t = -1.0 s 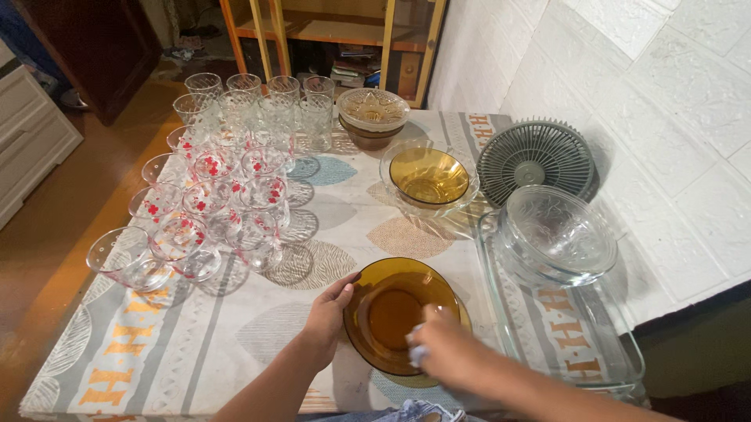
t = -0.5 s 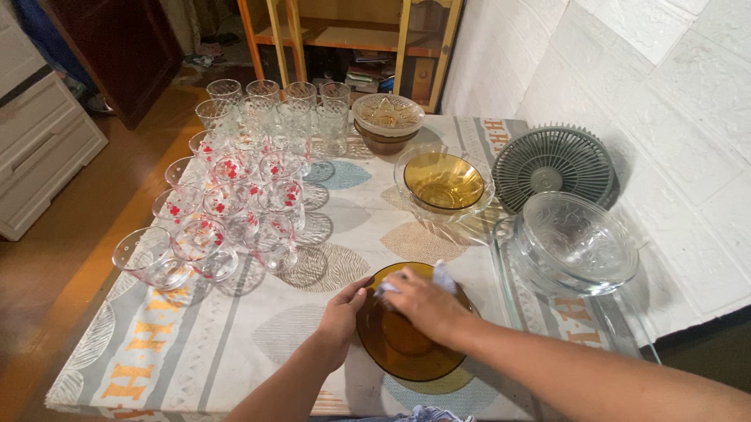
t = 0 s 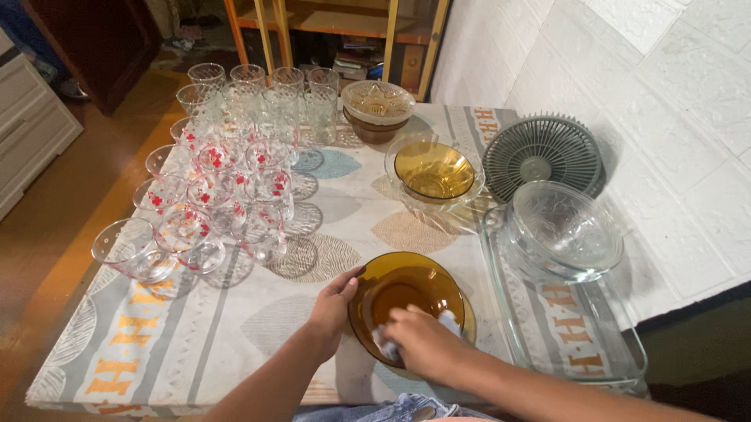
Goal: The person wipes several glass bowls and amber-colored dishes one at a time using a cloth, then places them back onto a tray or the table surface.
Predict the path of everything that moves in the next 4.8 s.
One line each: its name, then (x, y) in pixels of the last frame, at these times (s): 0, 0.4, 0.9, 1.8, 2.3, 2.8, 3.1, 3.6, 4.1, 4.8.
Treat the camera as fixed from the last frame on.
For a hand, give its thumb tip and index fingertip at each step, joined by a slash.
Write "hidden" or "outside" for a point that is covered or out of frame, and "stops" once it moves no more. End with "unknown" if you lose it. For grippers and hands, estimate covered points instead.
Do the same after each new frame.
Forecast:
amber glass plate: (410, 308) (405, 308) (399, 307) (367, 266) (398, 226) (383, 216) (380, 197) (391, 174) (388, 194) (387, 192)
blue and white cloth: (413, 335) (400, 284) (401, 328) (443, 197) (448, 166) (422, 159) (457, 185) (399, 197) (455, 159) (449, 158)
left hand: (355, 280)/(367, 269) (356, 281)/(365, 271) (359, 288)/(359, 258) (365, 195)/(361, 232) (382, 150)/(397, 180) (372, 143)/(386, 166) (360, 123)/(374, 150) (324, 143)/(352, 145) (336, 134)/(344, 163) (327, 154)/(338, 168)
right hand: (409, 349)/(392, 349) (392, 295)/(372, 286) (384, 374)/(364, 336) (408, 193)/(419, 182) (422, 155)/(431, 150) (398, 155)/(411, 152) (454, 144)/(453, 155) (353, 236)/(348, 208) (452, 124)/(450, 131) (432, 153)/(442, 146)

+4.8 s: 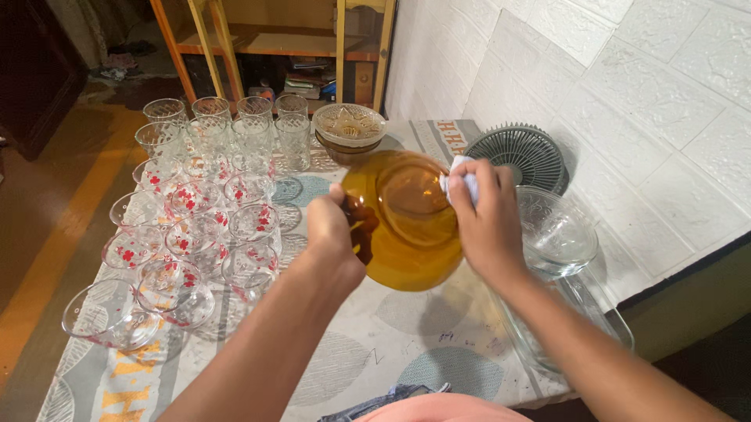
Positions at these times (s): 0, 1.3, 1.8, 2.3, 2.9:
amber glass plate: (401, 220) (421, 234) (415, 211) (455, 209) (430, 228)
blue and white cloth: (464, 185) (454, 167) (450, 230) (462, 266) (514, 287)
left hand: (337, 190)/(352, 203) (388, 169)/(401, 201) (352, 182)/(373, 195) (439, 173)/(432, 202) (411, 236)/(399, 234)
right hand: (448, 182)/(454, 174) (441, 165)/(443, 160) (414, 258)/(413, 239) (487, 181)/(452, 201) (471, 252)/(475, 272)

